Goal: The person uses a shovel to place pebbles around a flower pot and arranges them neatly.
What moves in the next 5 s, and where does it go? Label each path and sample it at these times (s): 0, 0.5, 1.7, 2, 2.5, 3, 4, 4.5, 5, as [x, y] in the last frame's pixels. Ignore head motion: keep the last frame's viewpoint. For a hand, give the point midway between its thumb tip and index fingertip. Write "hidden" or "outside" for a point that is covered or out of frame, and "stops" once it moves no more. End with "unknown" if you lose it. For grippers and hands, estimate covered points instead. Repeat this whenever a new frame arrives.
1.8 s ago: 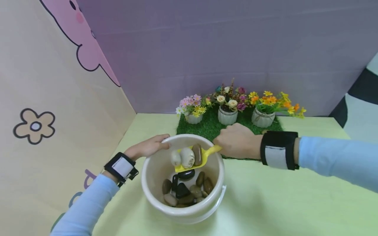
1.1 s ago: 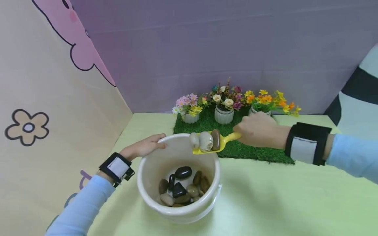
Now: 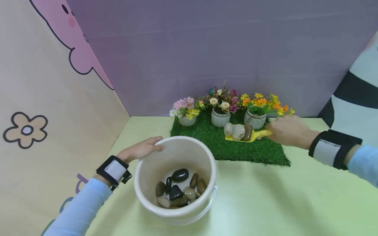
yellow toy shovel: [251, 136] [258, 138] [267, 141] [273, 138] [271, 141] [273, 141] [269, 133] [268, 132] [271, 130]
small white pebble: [229, 130] [238, 130] [249, 132] [243, 131] stops
large white pebble: [238, 132] [246, 133] [256, 136] [256, 131] [255, 136] [249, 138] stops
reddish brown pebble: [247, 132] [254, 134] [264, 138] [269, 135] [268, 139] [263, 137] [257, 129] stops
right hand: [270, 138] [277, 141] [284, 145] [289, 145] [290, 146] [294, 145] [284, 138] [284, 135] [286, 133]

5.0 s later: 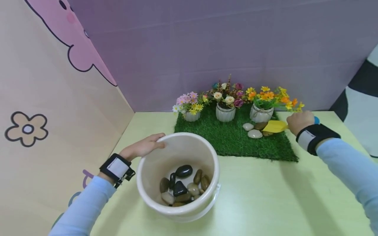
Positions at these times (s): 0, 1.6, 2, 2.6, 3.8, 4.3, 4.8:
yellow toy shovel: [279, 126] hidden hidden [182, 180] [180, 152] [210, 128] [238, 123]
gray-beige pebble: [193, 189] hidden hidden hidden [158, 154] [187, 126] [219, 116]
oval brown pebble: hidden hidden hidden [178, 187] [172, 151] [201, 126] [231, 119]

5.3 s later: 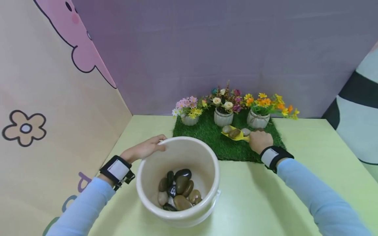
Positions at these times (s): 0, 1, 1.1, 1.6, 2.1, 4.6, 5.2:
yellow toy shovel: [239, 137] [241, 137] [241, 137] [245, 138] hidden [183, 187] [175, 183]
oval black pebble: [183, 174] [183, 174] [183, 174] [183, 174] [183, 174] [174, 179] [164, 173]
triangular black pebble: hidden hidden hidden hidden hidden [171, 192] [156, 188]

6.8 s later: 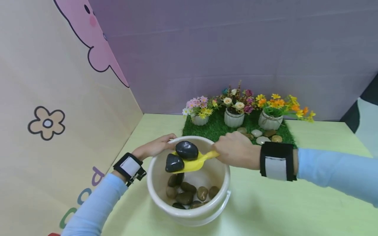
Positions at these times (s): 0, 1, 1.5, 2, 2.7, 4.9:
yellow toy shovel: [194, 163] [226, 131] [236, 128] [238, 134] [235, 139] [231, 137]
oval black pebble: [187, 150] [221, 118] [233, 116] [234, 123] [233, 131] [232, 131]
triangular black pebble: [174, 163] [207, 125] [219, 122] [222, 128] [221, 131] [220, 128]
right hand: [217, 155] [249, 133] [259, 131] [258, 137] [250, 143] [244, 140]

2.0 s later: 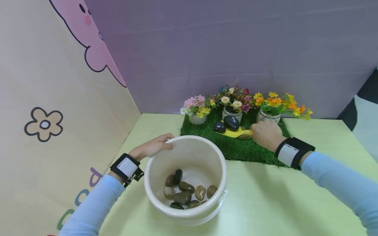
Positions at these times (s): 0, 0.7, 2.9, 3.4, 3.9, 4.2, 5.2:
yellow toy shovel: [236, 133] [233, 138] [229, 136] [229, 137] [229, 137] [207, 116] [202, 158]
oval black pebble: [232, 123] [231, 130] stops
right hand: [256, 136] [248, 141] [242, 139] unknown

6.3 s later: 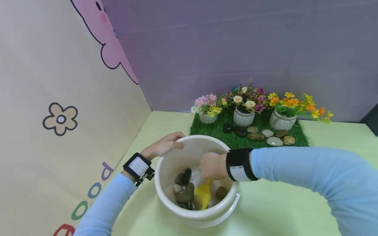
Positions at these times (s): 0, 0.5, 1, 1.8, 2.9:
yellow toy shovel: [204, 191] [193, 187] [186, 173] [210, 129] [250, 131]
small tan pebble: [197, 202] [182, 194] [170, 178] [195, 129] [231, 135]
right hand: [210, 174] [213, 168] [209, 162] [234, 128] [270, 128]

